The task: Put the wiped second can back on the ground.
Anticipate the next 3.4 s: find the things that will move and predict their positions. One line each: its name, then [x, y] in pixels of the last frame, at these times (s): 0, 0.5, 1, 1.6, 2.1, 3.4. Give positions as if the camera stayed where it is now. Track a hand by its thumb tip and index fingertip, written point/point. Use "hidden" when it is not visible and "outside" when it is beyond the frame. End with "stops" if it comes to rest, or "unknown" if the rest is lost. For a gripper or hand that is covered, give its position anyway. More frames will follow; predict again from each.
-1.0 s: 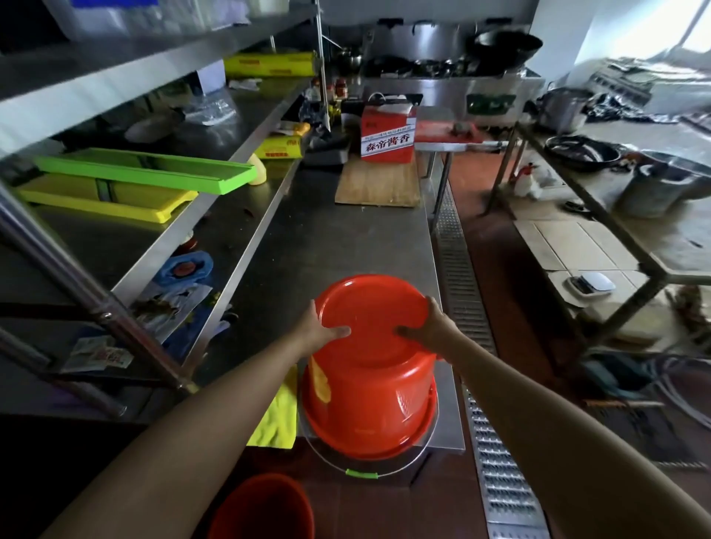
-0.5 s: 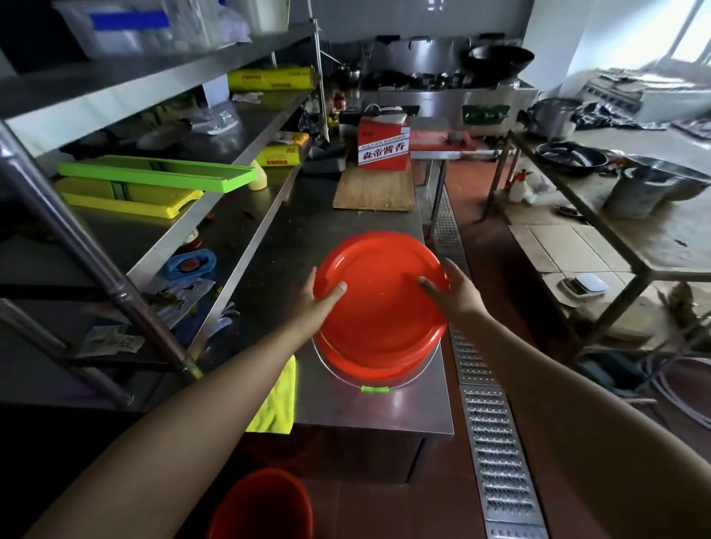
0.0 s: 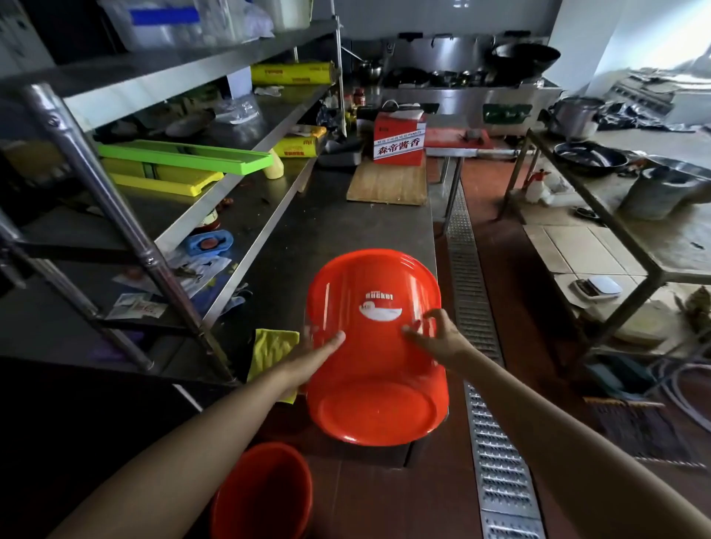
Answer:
red plastic bucket with wire handle: [377, 347] [366, 378] [353, 449] [353, 525] outside [357, 521]
left hand: [344, 330]/[326, 322] [349, 370]/[330, 311] [347, 446]/[342, 398] outside/[312, 538] outside [341, 527]/[341, 528]
right hand: [400, 330]/[420, 317] [366, 434]/[386, 361] [455, 412]/[450, 417] [456, 476]/[447, 476] [384, 458]/[388, 465] [381, 533]/[381, 536]

